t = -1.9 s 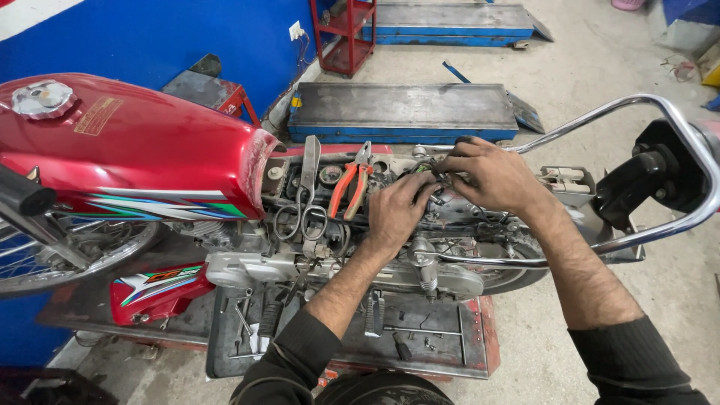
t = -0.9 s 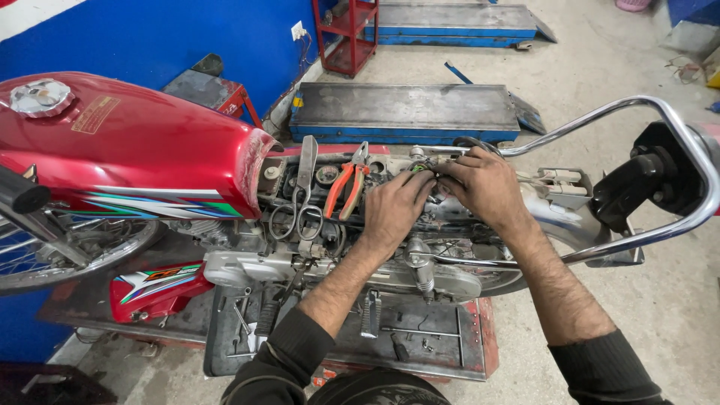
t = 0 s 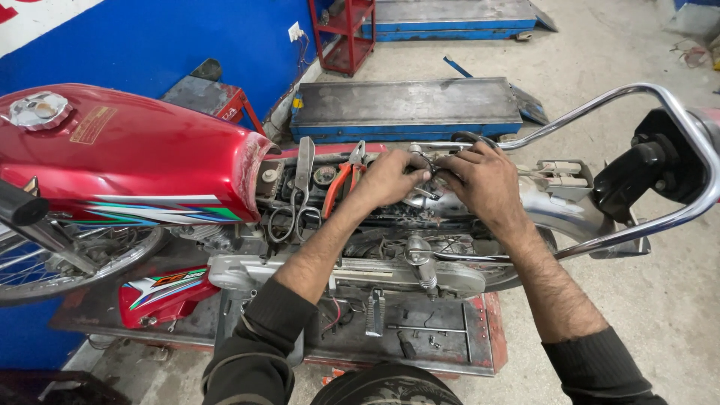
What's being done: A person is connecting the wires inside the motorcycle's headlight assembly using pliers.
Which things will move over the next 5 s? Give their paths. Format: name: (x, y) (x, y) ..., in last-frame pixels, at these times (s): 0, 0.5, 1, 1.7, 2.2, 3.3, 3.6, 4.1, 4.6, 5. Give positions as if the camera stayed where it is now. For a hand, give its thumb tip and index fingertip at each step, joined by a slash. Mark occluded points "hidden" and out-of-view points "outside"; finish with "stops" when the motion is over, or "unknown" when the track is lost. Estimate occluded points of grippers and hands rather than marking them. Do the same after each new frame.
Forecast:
multicolored wiring harness bundle: (433, 168) (437, 167) (438, 170) (435, 171) (421, 170) (409, 174) (408, 174) (404, 172) (413, 169) (417, 170)
left hand: (428, 175)/(431, 168) (434, 184)/(431, 174) (428, 178)/(430, 174) (431, 180)/(430, 176) (396, 182)/(395, 165) (383, 179)/(388, 172) (387, 177)/(390, 170) (395, 196)/(401, 196) (401, 203)/(398, 202) (409, 193)/(404, 182)
right hand: (440, 171)/(440, 166) (442, 174)/(442, 170) (442, 185)/(441, 171) (484, 183)/(485, 180) (474, 189)/(474, 185) (417, 188)/(411, 158) (408, 184)/(404, 167) (411, 181)/(406, 171) (426, 174)/(424, 138) (492, 172)/(499, 158)

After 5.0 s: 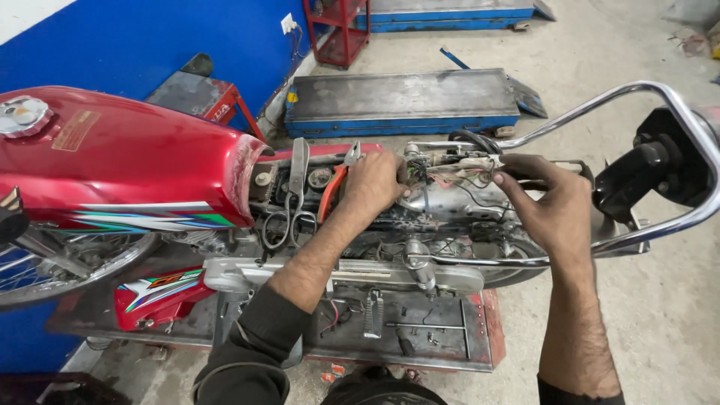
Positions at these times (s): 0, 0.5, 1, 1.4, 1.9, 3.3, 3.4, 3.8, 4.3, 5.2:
orange-handled pliers: (343, 173) (343, 173) (343, 173) (338, 179) (316, 240) (265, 363) (264, 351) (271, 319) stops
large metal scissors: (294, 197) (294, 197) (294, 197) (292, 186) (283, 258) (257, 357) (260, 343) (263, 326) stops
left hand: (408, 195)/(402, 183) (425, 213)/(424, 194) (310, 205)/(298, 195) (304, 198)/(282, 180) (283, 262)/(282, 234) (250, 367)/(252, 366) (250, 353)/(253, 353) (241, 340)/(244, 338) (232, 325)/(240, 319) (357, 351)/(360, 346)
right hand: (493, 176)/(501, 162) (481, 221)/(477, 203) (378, 220)/(379, 206) (334, 191)/(362, 183) (313, 263)/(322, 252) (255, 365)/(261, 360) (254, 354)/(260, 348) (245, 353)/(246, 347) (238, 332)/(240, 327) (402, 343)/(403, 341)

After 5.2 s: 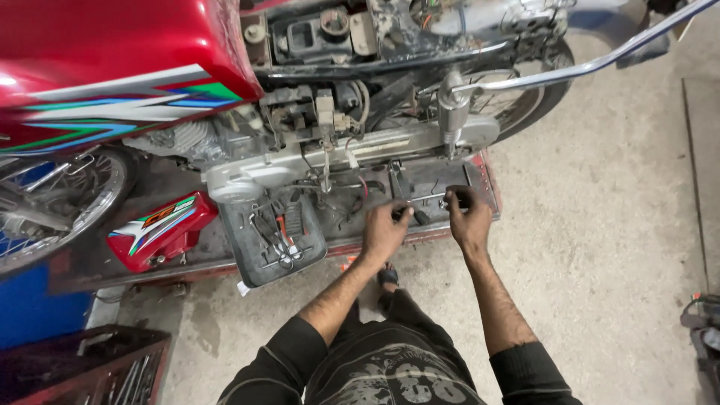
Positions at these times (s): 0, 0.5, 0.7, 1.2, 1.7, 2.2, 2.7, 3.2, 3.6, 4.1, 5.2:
orange-handled pliers: (282, 227) (282, 227) (282, 227) (282, 227) (282, 227) (282, 227) (280, 220) (276, 216) (166, 257) (53, 234) outside
left hand: (410, 209)/(410, 205) (375, 277)/(376, 275) (361, 287)/(362, 283) (361, 292)/(363, 289) (392, 270)/(394, 267) (340, 272)/(341, 268) (266, 284)/(267, 279) (237, 271)/(233, 265) (91, 280)/(98, 271) outside outside
right hand: (449, 193)/(450, 191) (402, 267)/(403, 266) (387, 281)/(387, 279) (389, 290)/(388, 288) (416, 264)/(415, 263) (362, 262)/(362, 260) (267, 242)/(274, 233) (254, 230)/(266, 228) (121, 290)/(131, 291) outside outside

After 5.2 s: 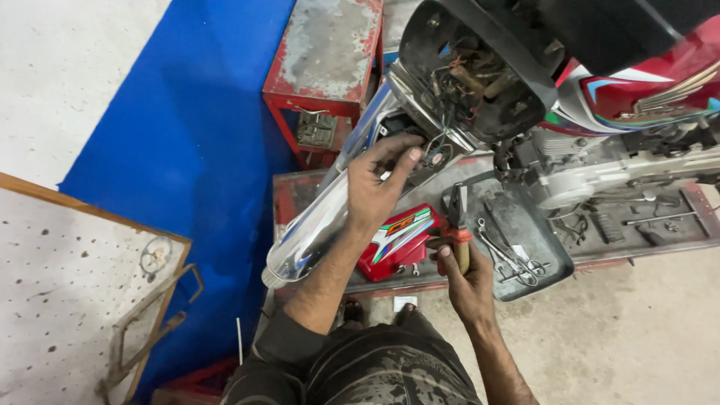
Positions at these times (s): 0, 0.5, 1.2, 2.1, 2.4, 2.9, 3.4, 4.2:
orange-handled pliers: (458, 235) (470, 237) (507, 221) (506, 230) (440, 224) (346, 180) (345, 171) (344, 171)
left hand: (417, 149)/(420, 140) (438, 176)/(436, 173) (461, 187)/(460, 183) (497, 225)/(498, 219) (447, 215)/(434, 205) (343, 172)/(321, 157) (335, 161)/(318, 144) (333, 154)/(330, 145)
right hand: (441, 247)/(435, 243) (462, 249)/(453, 247) (502, 235)/(497, 234) (500, 238)/(507, 237) (444, 239)/(449, 225) (352, 205)/(356, 184) (344, 192)/(354, 173) (347, 195)/(360, 174)

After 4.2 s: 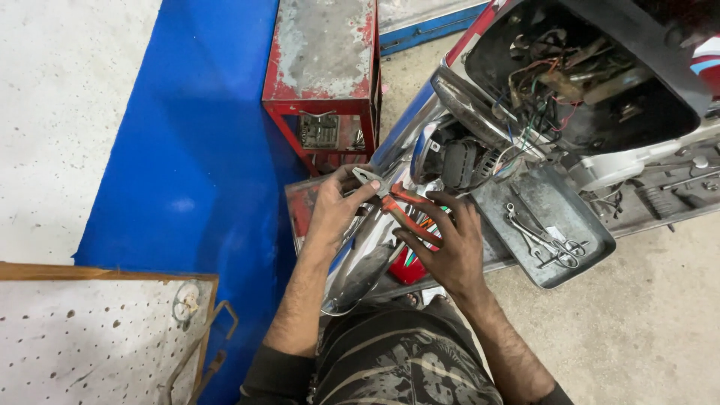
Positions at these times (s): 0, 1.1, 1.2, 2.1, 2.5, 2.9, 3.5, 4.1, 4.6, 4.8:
orange-handled pliers: (396, 204) (402, 198) (423, 216) stops
headlight wires with connectors: (537, 107) (537, 107) (537, 107) (537, 107) (535, 94) (532, 85) (532, 87) (540, 80) (546, 83) (546, 79)
left hand: (378, 184)/(370, 171) (366, 148)/(351, 131) (383, 140)/(371, 124) (559, 160)/(589, 146) (535, 155)/(547, 133) (530, 125)/(542, 115) (543, 145)/(521, 128) (545, 129)/(523, 127) (525, 124)/(517, 130) (533, 131)/(518, 134)
right hand: (401, 229)/(417, 206) (436, 227)/(456, 214) (464, 212)/(476, 209) (531, 162)/(520, 160) (530, 154)/(529, 158) (531, 156)/(535, 152) (531, 154)/(531, 150) (527, 156)/(530, 152) (575, 131)/(581, 108) (559, 140)/(574, 111)

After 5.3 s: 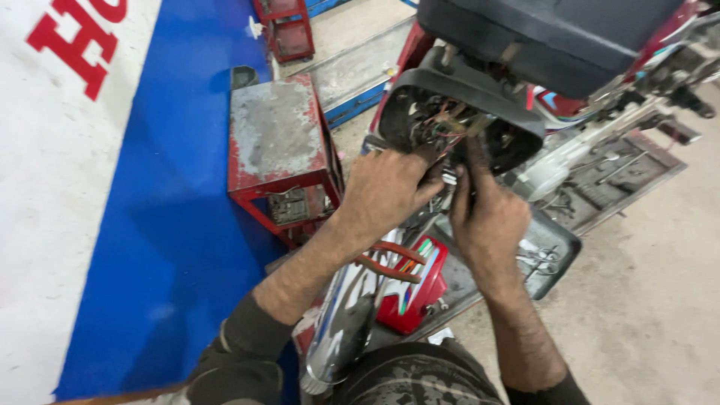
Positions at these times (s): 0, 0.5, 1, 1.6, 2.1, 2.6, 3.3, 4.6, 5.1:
headlight wires with connectors: (441, 135) (426, 147) (424, 147) (423, 146) (425, 144) (428, 137) stops
left hand: (442, 176)/(425, 165) (429, 196)/(428, 185) (410, 232)/(405, 221) (397, 205)/(398, 195) (420, 189)/(413, 182) (414, 176)/(413, 169) (419, 175)/(419, 171) (424, 181)/(427, 175) (425, 185)/(429, 177)
right hand: (460, 171)/(463, 143) (470, 176)/(473, 172) (437, 191)/(421, 197) (427, 181)/(412, 184) (426, 182)/(428, 178) (431, 172)/(431, 168) (433, 173)/(433, 168) (429, 179)/(432, 160) (429, 181)/(433, 164)

